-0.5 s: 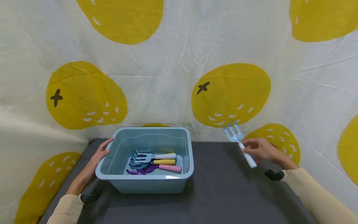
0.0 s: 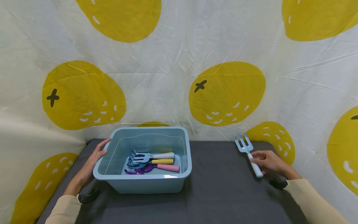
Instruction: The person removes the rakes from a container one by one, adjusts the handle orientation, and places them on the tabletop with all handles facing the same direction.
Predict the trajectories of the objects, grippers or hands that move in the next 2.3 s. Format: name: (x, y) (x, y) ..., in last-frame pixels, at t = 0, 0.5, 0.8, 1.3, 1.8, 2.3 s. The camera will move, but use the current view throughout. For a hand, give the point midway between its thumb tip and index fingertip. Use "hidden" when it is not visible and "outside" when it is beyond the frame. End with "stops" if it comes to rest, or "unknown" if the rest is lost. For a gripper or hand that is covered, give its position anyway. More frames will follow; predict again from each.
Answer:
light blue rake with white handle: (249, 156) (253, 162) (253, 162) (254, 162) (253, 165) (253, 165)
right hand: (255, 159) (258, 165) (259, 165) (259, 165) (256, 153) (232, 133)

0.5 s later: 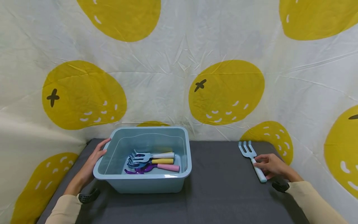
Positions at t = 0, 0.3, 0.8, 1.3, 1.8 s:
right hand: (258, 164) (259, 165) (259, 165) (256, 153) (232, 132)

